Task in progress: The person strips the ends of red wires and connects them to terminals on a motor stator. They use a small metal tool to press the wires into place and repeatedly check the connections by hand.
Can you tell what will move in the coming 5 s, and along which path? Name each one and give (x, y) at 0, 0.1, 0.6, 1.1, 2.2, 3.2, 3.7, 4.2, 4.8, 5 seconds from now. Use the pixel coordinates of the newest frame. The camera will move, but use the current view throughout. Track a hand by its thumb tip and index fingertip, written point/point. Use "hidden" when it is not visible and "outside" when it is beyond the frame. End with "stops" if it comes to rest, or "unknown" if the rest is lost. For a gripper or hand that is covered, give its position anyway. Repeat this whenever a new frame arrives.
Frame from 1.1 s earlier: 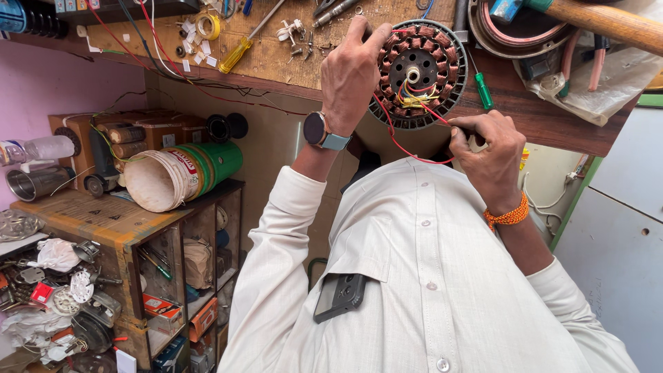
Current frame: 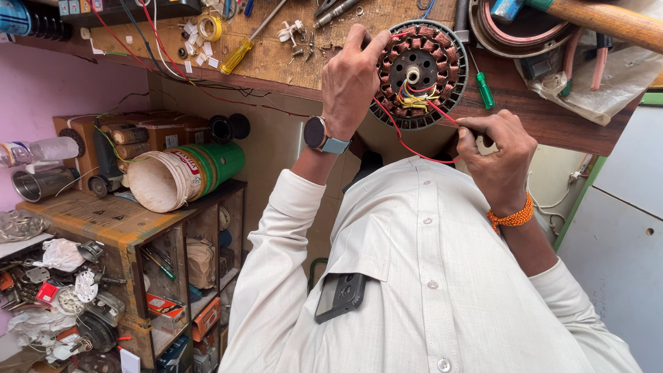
red wire: (421, 156) (421, 156) (422, 154) (423, 155) (424, 152) (427, 152) (421, 197) (309, 148) (225, 138) (226, 139)
left hand: (374, 53)/(387, 31) (373, 54)/(387, 32) (374, 51)/(389, 27) (390, 39)/(408, 19) (390, 38)/(407, 19) (358, 38)/(366, 8) (388, 183)/(401, 175) (287, 149)/(295, 147) (185, 133)/(185, 129) (171, 124)/(173, 117)
right hand: (465, 128)/(463, 122) (462, 126)/(461, 121) (468, 125)/(467, 118) (471, 127)/(470, 119) (474, 114)/(474, 106) (487, 125)/(491, 111) (465, 193)/(497, 191) (464, 79)/(473, 70) (431, 36)/(430, 3) (433, 30)/outside

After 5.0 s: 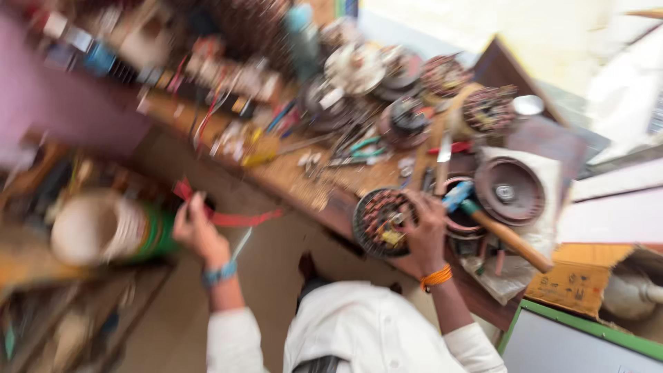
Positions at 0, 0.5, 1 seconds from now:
red wire: (226, 220) (205, 133) (222, 50)
left hand: (192, 191)/(194, 187) (177, 54)/(184, 51) (221, 20)/(226, 28)

